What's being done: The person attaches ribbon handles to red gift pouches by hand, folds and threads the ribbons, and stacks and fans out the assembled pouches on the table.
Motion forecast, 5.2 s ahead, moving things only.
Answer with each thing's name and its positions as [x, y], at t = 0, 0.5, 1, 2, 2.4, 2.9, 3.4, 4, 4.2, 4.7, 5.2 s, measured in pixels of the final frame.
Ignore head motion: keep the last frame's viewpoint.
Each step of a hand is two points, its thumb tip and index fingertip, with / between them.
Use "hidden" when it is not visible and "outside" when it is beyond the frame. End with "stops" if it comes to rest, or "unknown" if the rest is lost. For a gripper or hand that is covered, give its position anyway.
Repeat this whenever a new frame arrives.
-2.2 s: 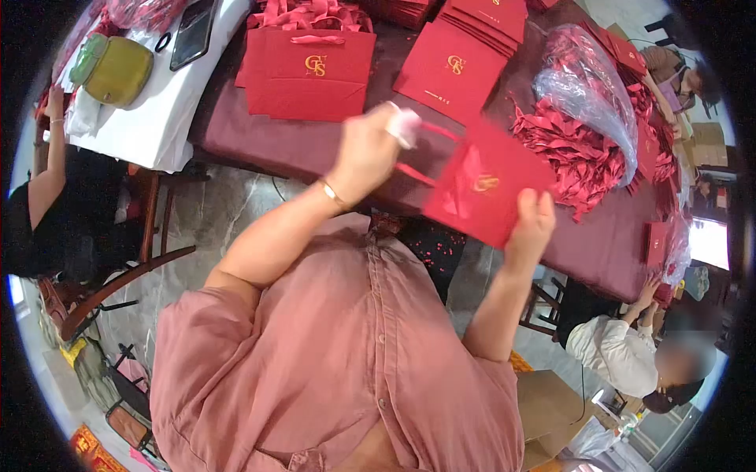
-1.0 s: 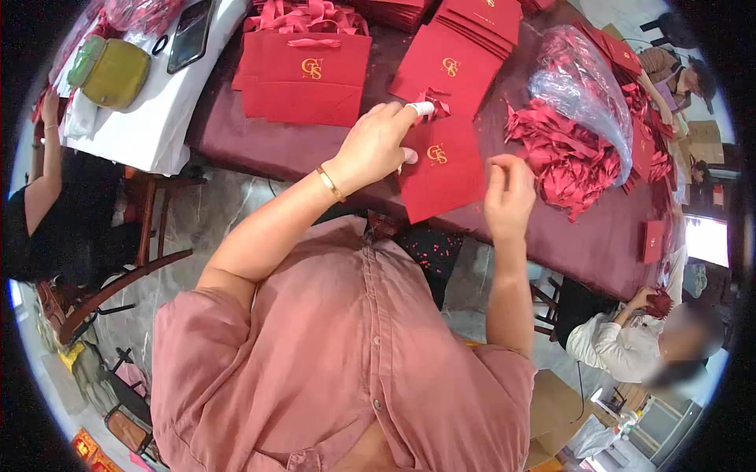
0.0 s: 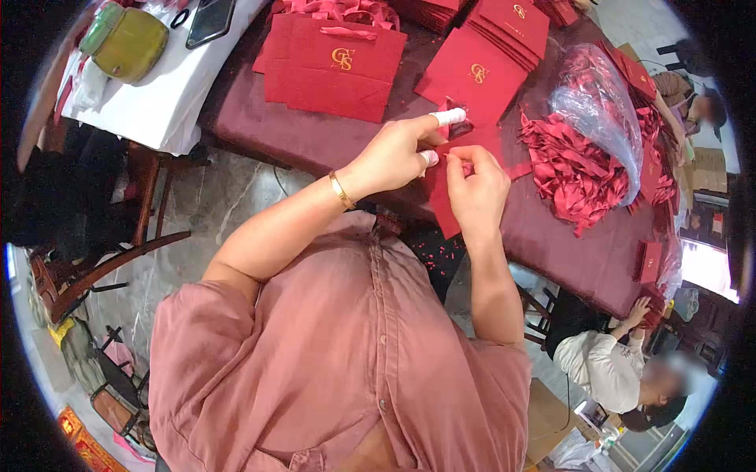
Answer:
red gift pouch with gold logo: [455, 181] [478, 162] [481, 162] [453, 188] [454, 191] [452, 198] [459, 214] [477, 179] [488, 171] [507, 202] [517, 185]
red ribbon handle: [459, 123] [453, 120] [447, 118] [433, 131] [437, 129] [442, 128] [447, 126] [443, 122] [441, 120] [438, 117] [472, 129]
red ribbon handle: [513, 172] [516, 173] [521, 168] [520, 175] [492, 196] [476, 201] [492, 179] [511, 151] [518, 146] [536, 191] [534, 184]
left hand: [429, 157]/[458, 112] [432, 163]/[460, 124] [429, 169]/[452, 129] [427, 157]/[435, 120] [445, 151]/[456, 114] [453, 158]/[482, 120] [460, 176]/[506, 141] [455, 146]/[471, 88] [461, 131]/[464, 75] [447, 164]/[514, 148] [452, 186]/[470, 173]
right hand: [452, 156]/[456, 156] [446, 159]/[450, 158] [441, 167]/[449, 166] [614, 182]/[607, 174] [501, 160]/[499, 161] [473, 161]/[481, 170] [470, 178]/[477, 181] [505, 164]/[526, 148] [526, 173]/[524, 156] [533, 190]/[532, 169] [544, 185]/[542, 165]

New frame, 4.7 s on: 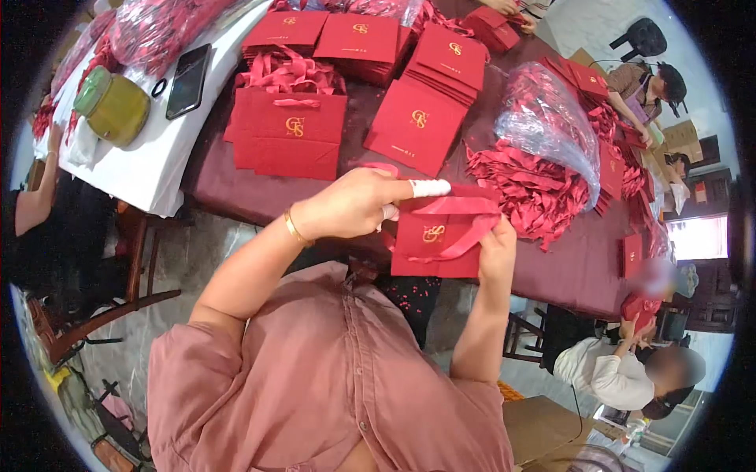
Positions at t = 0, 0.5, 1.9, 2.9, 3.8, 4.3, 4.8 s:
red gift pouch with gold logo: [444, 234] [451, 216] [435, 223] [320, 152] [281, 135] stops
red gift pouch with gold logo: [416, 125] [416, 125] [416, 125] [416, 125] [416, 125] [418, 168] [417, 178]
red ribbon handle: [378, 169] [411, 173] [404, 176] hidden hidden hidden hidden
red ribbon handle: [463, 218] [460, 213] [432, 230] [327, 118] [280, 109] stops
left hand: [387, 209]/[443, 184] [396, 228]/[409, 214] [394, 177]/[389, 187] [301, 193]/[243, 137] [329, 183]/[315, 147] [392, 148]/[410, 121] [394, 163]/[432, 135]
right hand: [480, 217]/[477, 198] [490, 211]/[486, 193] [479, 223]/[479, 204] [337, 192]/[367, 166] [419, 180]/[435, 157] [508, 204]/[518, 190] [502, 193]/[508, 190]

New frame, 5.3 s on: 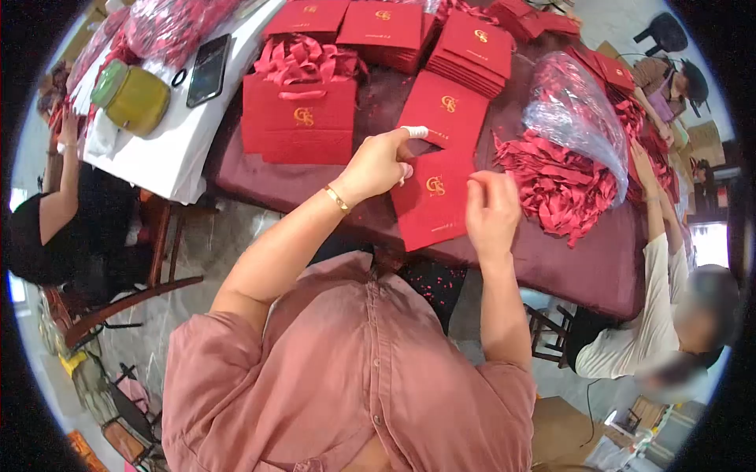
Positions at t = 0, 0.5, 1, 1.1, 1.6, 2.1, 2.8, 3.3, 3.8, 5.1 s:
red gift pouch with gold logo: [435, 197] [429, 207] [425, 212] [426, 213] [449, 193] [439, 181] [432, 209] [427, 217] [424, 218] [433, 193]
red ribbon handle: [496, 175] [485, 193] [483, 193] [484, 193] [488, 193] [488, 189] [456, 206] [474, 202] [441, 204] [452, 171]
left hand: [410, 170]/[422, 136] [399, 186]/[426, 143] [399, 195]/[429, 151] [400, 196]/[431, 154] [402, 207]/[431, 159] [403, 206]/[404, 139] [399, 192]/[406, 136] [395, 194]/[404, 143] [408, 176]/[418, 142] [409, 162]/[399, 112]
right hand: [477, 180]/[480, 178] [424, 196]/[430, 194] [422, 198]/[431, 201] [423, 198]/[433, 202] [422, 207]/[428, 208] [418, 204]/[428, 205] [492, 175]/[507, 198] [565, 192]/[562, 189] [461, 188]/[458, 178] [486, 179]/[490, 167]

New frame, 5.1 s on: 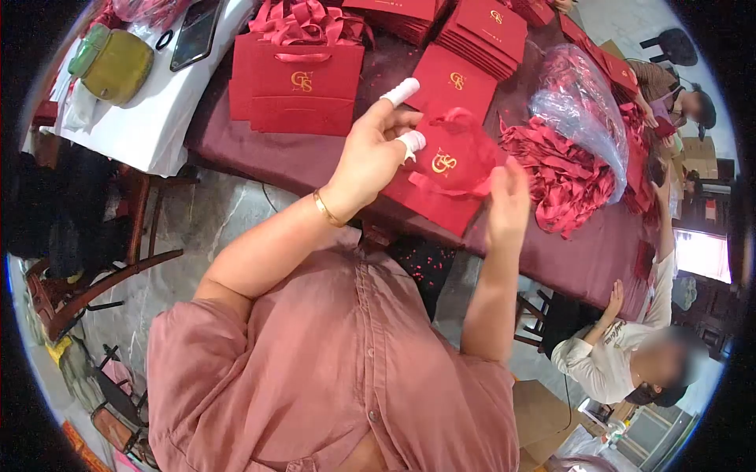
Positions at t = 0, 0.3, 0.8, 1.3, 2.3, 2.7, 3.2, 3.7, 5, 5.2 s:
red gift pouch with gold logo: [442, 175] [456, 195] [475, 208] [478, 193] [467, 193] [508, 202] [444, 189] [440, 190] [422, 200] [425, 200]
red ribbon handle: [463, 153] [473, 180] [488, 214] [489, 206] [471, 211] [429, 163] [460, 125] [460, 128] [451, 133] [454, 133]
left hand: [417, 140]/[410, 84] [433, 161]/[450, 105] [414, 182]/[466, 164] [423, 211]/[465, 165] [423, 152]/[425, 150] [393, 113]/[394, 122] [424, 165]/[441, 117] [415, 172]/[429, 129] [396, 170]/[423, 121] [398, 173]/[425, 123]
right hand: [494, 164]/[498, 151] [503, 179]/[496, 165] [512, 197]/[504, 184] [515, 196]/[506, 185] [502, 205]/[498, 184] [536, 221]/[535, 205] [541, 176]/[546, 164] [545, 165]/[549, 164] [417, 182]/[425, 185] [424, 178]/[431, 182]

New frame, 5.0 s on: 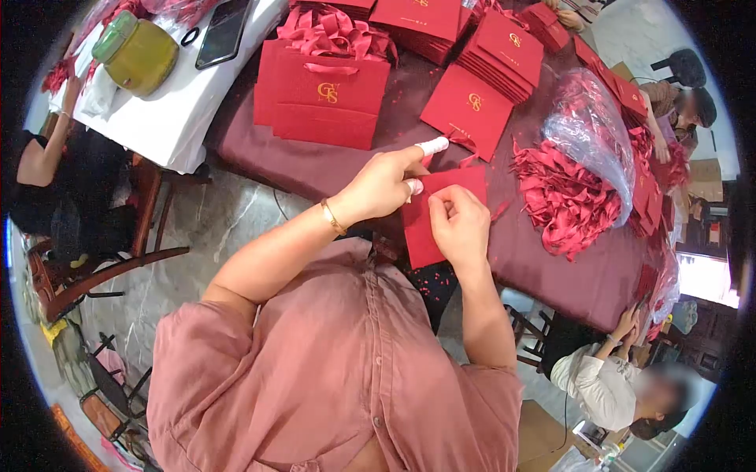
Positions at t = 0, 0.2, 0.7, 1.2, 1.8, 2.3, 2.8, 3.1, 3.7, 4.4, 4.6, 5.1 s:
red gift pouch with gold logo: [437, 216] [439, 216] [440, 221] [441, 220] [482, 212] [467, 224] [458, 223] [454, 218] stops
red ribbon handle: [499, 210] [502, 201] [505, 193] [508, 191] [512, 200] [516, 207] [517, 213] [471, 215] [505, 221] [466, 203] stops
left hand: [413, 186]/[442, 140] [415, 189]/[444, 142] [418, 198]/[443, 151] [419, 199]/[445, 165] [436, 198]/[468, 177] [436, 204]/[462, 173] [431, 204]/[441, 171] [419, 195]/[433, 157] [430, 197]/[436, 164] [449, 188]/[467, 153] [452, 189]/[473, 149] [450, 190]/[476, 150]
right hand: [433, 198]/[440, 202] [439, 195]/[445, 200] [437, 201]/[442, 205] [438, 200]/[443, 205] [444, 202]/[451, 204] [444, 200]/[453, 204] [448, 222]/[450, 203] [509, 234]/[512, 229] [570, 232]/[574, 219] [480, 193]/[482, 191] stops

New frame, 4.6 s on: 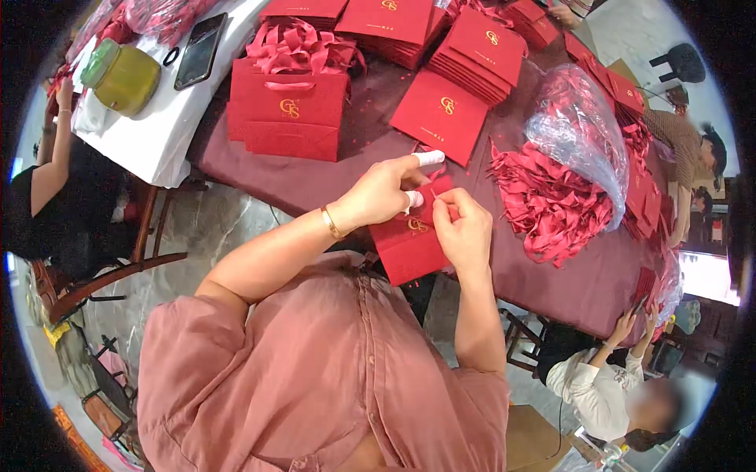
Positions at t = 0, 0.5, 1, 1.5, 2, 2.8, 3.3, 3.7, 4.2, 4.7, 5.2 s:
red gift pouch with gold logo: [416, 234] [415, 233] [416, 242] [415, 250] [446, 195] [478, 213] [481, 220] [468, 218] [465, 219] [445, 177] [296, 125]
red ribbon handle: [432, 168] [428, 168] [416, 163] [421, 167] [447, 157] [481, 144] [447, 163] [440, 159] [435, 155] hidden hidden
red ribbon handle: [428, 210] [428, 212] [430, 224] [437, 245] [474, 172] [493, 212] [480, 228] [470, 227] [468, 221] [425, 130] [290, 92]
left hand: [418, 198]/[440, 157] [415, 200]/[442, 158] [417, 210]/[446, 171] [424, 217]/[457, 177] [416, 160]/[420, 106] [425, 200]/[466, 154] [400, 215]/[461, 202] [426, 172]/[428, 171] [430, 162]/[414, 171] [395, 205]/[370, 120] [268, 129]/[228, 83]
right hand: [439, 200]/[445, 201] [444, 199]/[449, 202] [443, 205]/[452, 212] [441, 204]/[442, 209] [501, 206]/[511, 191] [512, 215]/[517, 193] [510, 219]/[517, 201] [504, 222]/[513, 204] [499, 225]/[509, 204] [467, 215]/[488, 183] [324, 165]/[352, 150]

